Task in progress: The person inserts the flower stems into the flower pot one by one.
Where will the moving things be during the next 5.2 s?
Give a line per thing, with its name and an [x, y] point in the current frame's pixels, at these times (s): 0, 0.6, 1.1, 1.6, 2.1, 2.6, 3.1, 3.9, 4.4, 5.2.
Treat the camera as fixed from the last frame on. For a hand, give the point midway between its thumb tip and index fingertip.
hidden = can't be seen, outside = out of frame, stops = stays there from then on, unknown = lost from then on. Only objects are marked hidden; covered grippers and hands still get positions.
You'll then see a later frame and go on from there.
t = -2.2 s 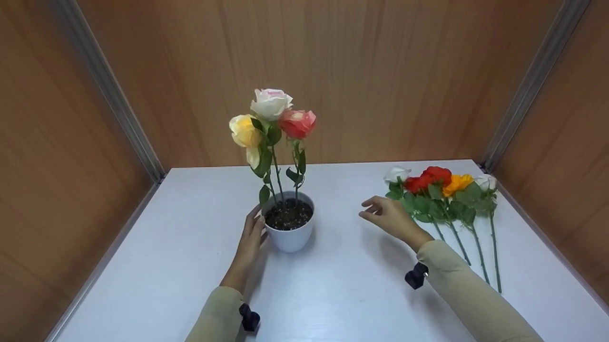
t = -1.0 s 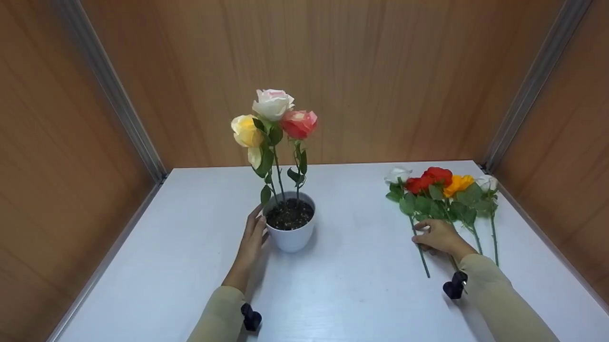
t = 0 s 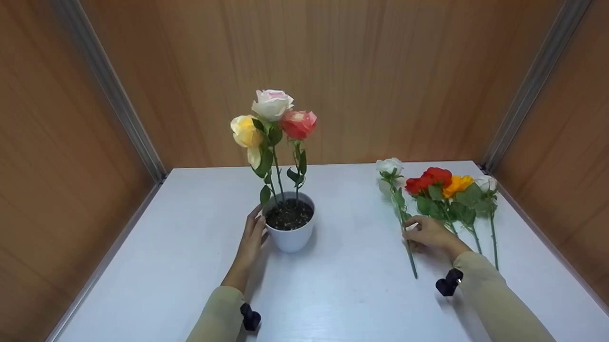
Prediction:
white rose with leafy stem: [400, 209] [391, 195] [379, 178] [368, 167] [353, 150] [343, 132] [332, 126] [303, 140] [292, 144] [281, 156]
right hand: [398, 232] [386, 222] [369, 213] [354, 206] [337, 191] [324, 175] [313, 168] [292, 176] [286, 180] [280, 191]

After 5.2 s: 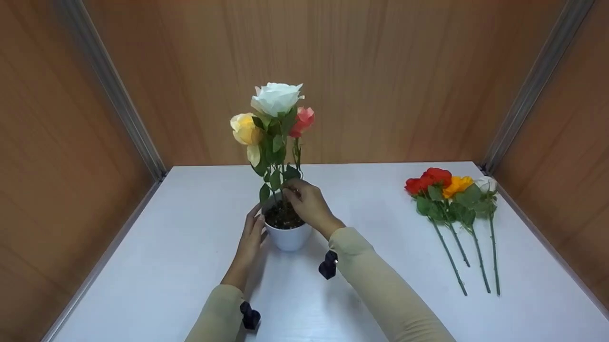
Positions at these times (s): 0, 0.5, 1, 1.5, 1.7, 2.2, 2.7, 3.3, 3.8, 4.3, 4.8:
right hand: [279, 189] [281, 191] [277, 196] [279, 195] [279, 195] [279, 194] [282, 195] [293, 198] [317, 207] [361, 216] [409, 236]

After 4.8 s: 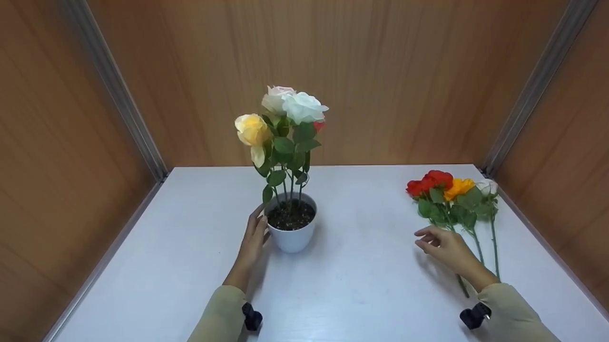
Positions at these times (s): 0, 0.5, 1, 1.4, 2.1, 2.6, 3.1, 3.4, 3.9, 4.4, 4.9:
red rose with long stem: [435, 222] [435, 222] [436, 225] [431, 226] [412, 219] [384, 204] [365, 180] [359, 169] [348, 153] [327, 150] [290, 159]
right hand: [411, 239] [443, 250] [443, 255] [438, 256] [414, 250] [387, 238] [357, 221] [343, 212] [323, 195] [304, 190] [280, 193]

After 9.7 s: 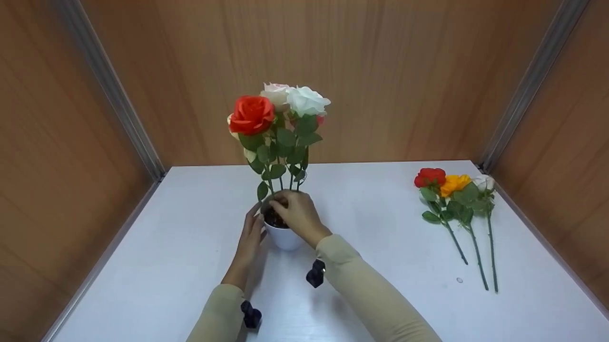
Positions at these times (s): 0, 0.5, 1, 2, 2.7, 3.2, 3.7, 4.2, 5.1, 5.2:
red rose with shorter leafy stem: [442, 212] [442, 212] [442, 212] [442, 212] [442, 212] [442, 212] [441, 213] [426, 209] [400, 195] [395, 194]
right hand: [265, 201] [276, 203] [289, 206] [363, 214] [434, 218] [445, 229] [443, 232] [432, 227] [396, 220] [391, 219]

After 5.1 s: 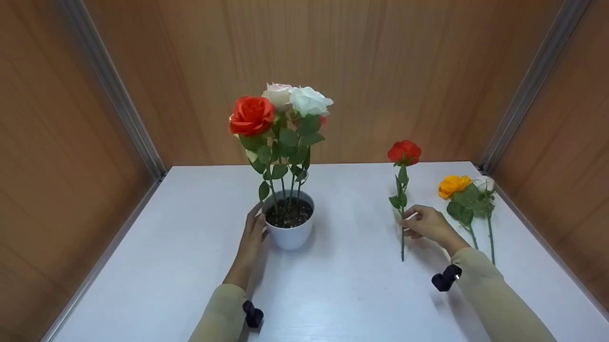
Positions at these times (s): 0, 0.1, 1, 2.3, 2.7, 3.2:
red rose with shorter leafy stem: [402, 195] [397, 194] [366, 176] [335, 167] [312, 167] [303, 162]
right hand: [397, 220] [392, 220] [349, 204] [309, 186] [301, 191] [294, 187]

